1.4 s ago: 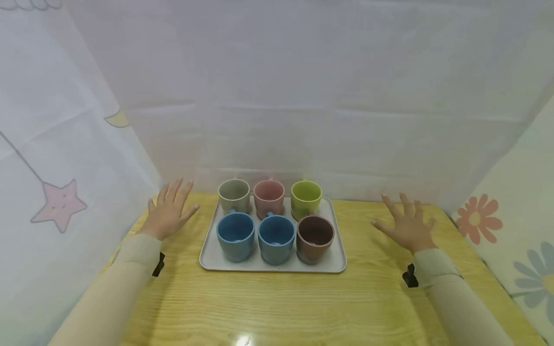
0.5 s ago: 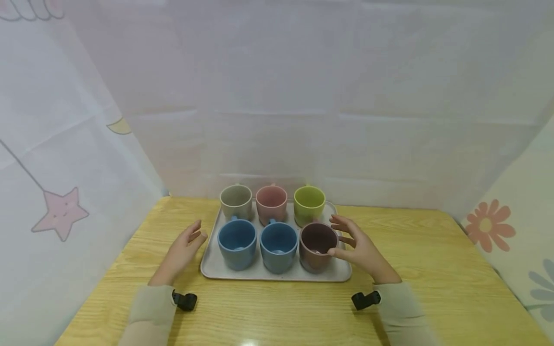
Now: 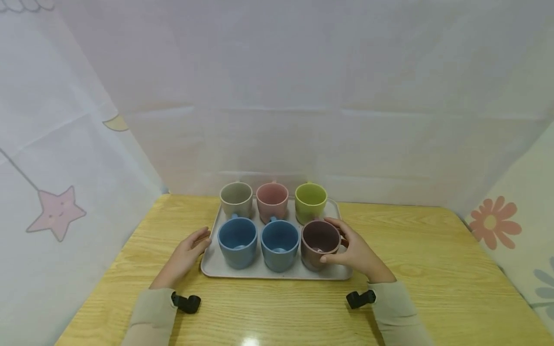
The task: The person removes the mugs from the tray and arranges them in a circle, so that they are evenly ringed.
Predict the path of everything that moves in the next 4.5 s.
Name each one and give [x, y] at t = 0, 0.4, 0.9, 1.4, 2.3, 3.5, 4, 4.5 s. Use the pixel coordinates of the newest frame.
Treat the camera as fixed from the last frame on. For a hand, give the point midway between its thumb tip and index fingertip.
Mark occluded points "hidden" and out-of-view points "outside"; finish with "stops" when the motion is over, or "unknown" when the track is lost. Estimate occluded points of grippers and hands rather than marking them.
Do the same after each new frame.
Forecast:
brown mug: [320, 244] [320, 244] [320, 244] [324, 245] [356, 226] [416, 212] [427, 206] [425, 207]
right hand: [315, 237] [315, 237] [315, 238] [318, 236] [353, 216] [413, 201] [425, 196] [423, 197]

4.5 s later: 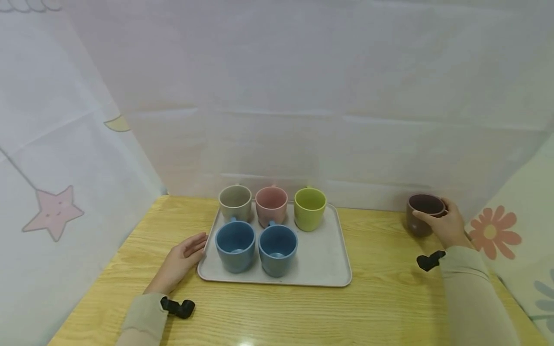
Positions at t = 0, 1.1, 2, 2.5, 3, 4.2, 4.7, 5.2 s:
lime green mug: [309, 209] [309, 209] [309, 209] [309, 209] [309, 209] [314, 212] [339, 213] [366, 213]
right hand: [423, 203] [439, 207] [368, 208] [323, 208] [306, 204] [310, 206] [335, 207] [364, 207]

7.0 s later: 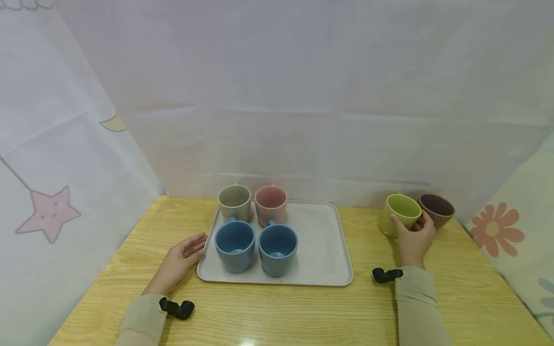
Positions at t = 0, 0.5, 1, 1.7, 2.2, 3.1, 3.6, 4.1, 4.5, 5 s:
blue mug: [278, 250] [278, 250] [278, 250] [278, 250] [278, 250] [277, 249] [278, 249] [288, 247] [301, 240] [325, 229]
right hand: [399, 211] [407, 207] [366, 201] [300, 223] [280, 239] [274, 242] [274, 243] [284, 237] [297, 229] [323, 217]

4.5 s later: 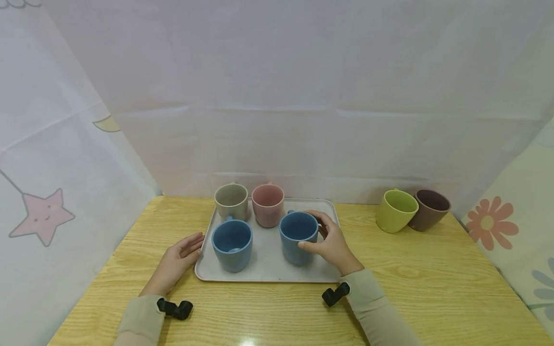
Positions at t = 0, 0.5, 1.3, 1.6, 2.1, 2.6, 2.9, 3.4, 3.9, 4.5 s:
blue mug: [299, 238] [323, 226] [364, 225] [374, 230] [380, 235] stops
right hand: [295, 227] [321, 215] [362, 215] [372, 220] [380, 225] [385, 226] [388, 227] [391, 224] [403, 216] [330, 229]

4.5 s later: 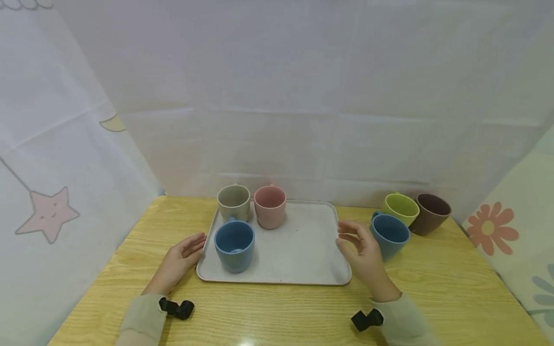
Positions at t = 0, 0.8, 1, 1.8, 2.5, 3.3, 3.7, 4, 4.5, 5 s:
blue mug: [234, 246] [234, 246] [235, 246] [236, 247] [257, 249] [333, 231] [372, 220] [402, 214] [446, 220] [462, 233]
right hand: [331, 231] [242, 240] [235, 238] [230, 239] [250, 238] [329, 221] [369, 210] [399, 203] [445, 206] [465, 220]

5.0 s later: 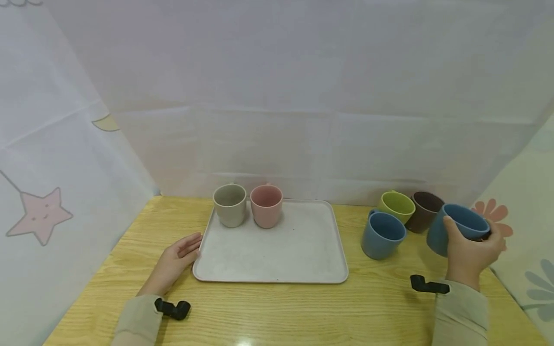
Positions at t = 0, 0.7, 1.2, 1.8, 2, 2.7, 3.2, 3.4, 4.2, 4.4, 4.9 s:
right hand: [460, 217] [456, 227] [453, 228] [455, 228] [456, 227] [429, 201] [355, 207] [328, 212] [271, 201] [266, 199] [259, 197]

